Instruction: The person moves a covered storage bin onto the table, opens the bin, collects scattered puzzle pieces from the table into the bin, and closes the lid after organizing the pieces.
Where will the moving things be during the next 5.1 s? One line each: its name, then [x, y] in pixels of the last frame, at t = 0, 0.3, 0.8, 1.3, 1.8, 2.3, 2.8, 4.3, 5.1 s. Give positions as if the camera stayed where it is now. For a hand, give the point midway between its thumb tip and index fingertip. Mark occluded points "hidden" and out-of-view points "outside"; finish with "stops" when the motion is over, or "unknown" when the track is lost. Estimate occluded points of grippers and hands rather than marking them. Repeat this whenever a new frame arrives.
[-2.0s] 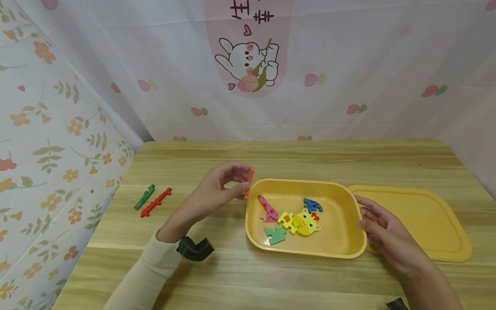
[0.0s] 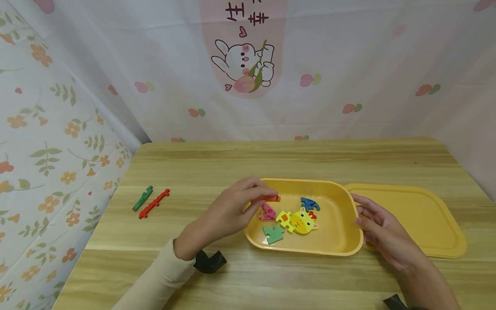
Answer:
orange puzzle piece: [270, 198] [271, 200] [265, 207] [263, 203] stops
long red puzzle piece: [154, 204] [154, 204] [154, 204] [154, 204] [154, 204] [154, 204] [165, 190] [172, 183] [195, 180]
left hand: [273, 202] [272, 202] [270, 196] [256, 189] [210, 192] [174, 191] [169, 199] [174, 191] [199, 175]

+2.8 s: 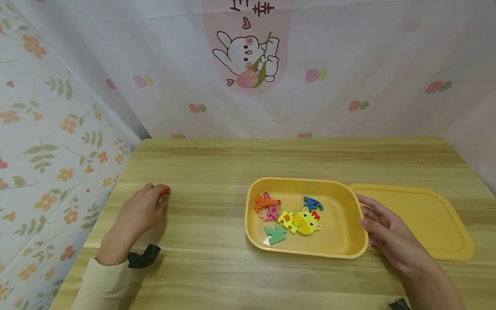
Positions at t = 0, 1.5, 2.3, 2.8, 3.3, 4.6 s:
long red puzzle piece: [164, 193] [171, 186] [194, 185] [202, 181] [218, 181] [241, 183]
left hand: [169, 197] [174, 189] [200, 174] [204, 167] [220, 166] [246, 168]

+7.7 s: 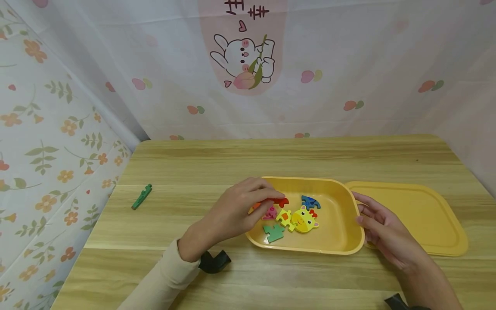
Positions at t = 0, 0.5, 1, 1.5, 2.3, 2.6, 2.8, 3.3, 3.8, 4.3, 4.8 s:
long red puzzle piece: [274, 202] [293, 206] stops
long dark green puzzle piece: [142, 197] [142, 197] [142, 197] [145, 193] [149, 188] [148, 189] [149, 189] [149, 187] [153, 181] [160, 176] [169, 180]
left hand: [280, 204] [266, 192] [231, 173] [195, 174] [155, 189] [147, 196] [150, 192] [152, 187] [156, 180] [163, 176] [173, 170]

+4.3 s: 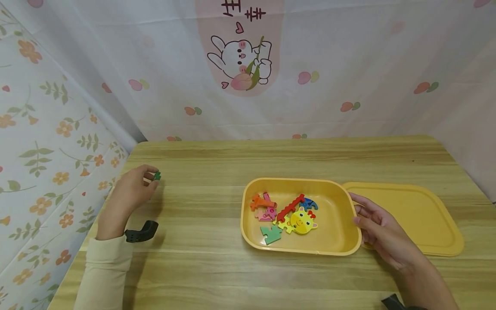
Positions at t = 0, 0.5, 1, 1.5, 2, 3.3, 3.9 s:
long dark green puzzle piece: [157, 177] [166, 181] [171, 180] [176, 182] [185, 184] [213, 187] [226, 187]
left hand: [160, 177] [170, 172] [175, 171] [180, 172] [190, 175] [218, 178] [229, 177]

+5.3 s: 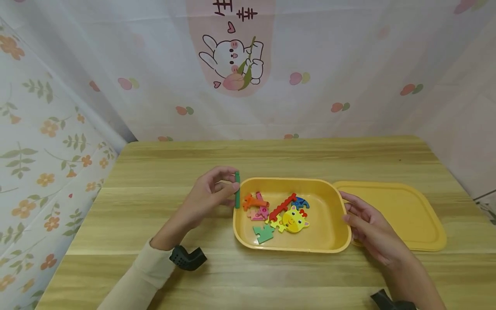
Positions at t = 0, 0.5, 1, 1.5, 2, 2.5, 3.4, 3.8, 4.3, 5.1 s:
long dark green puzzle piece: [237, 189] [246, 190] [255, 191] [259, 203] [255, 224] stops
left hand: [241, 180] [252, 183] [262, 194] [269, 206] [260, 197] [237, 185] [239, 196] stops
right hand: [343, 206] [343, 205] [343, 206] [344, 205] [344, 206] [344, 206] [343, 206] [343, 206] [358, 201] [424, 205]

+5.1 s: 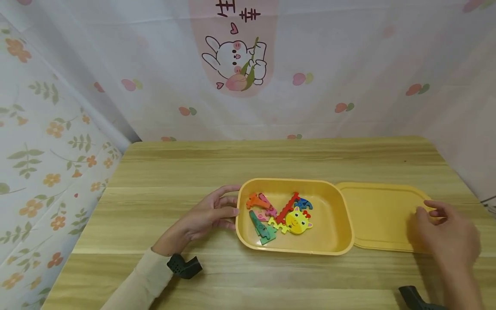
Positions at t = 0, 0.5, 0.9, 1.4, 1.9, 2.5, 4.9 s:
yellow bin lid: [392, 217] [393, 217] [394, 217] [394, 218] [395, 217] [392, 222] [365, 203]
right hand: [429, 207] [433, 212] [446, 216] [449, 215] [452, 216] [455, 215] [418, 196]

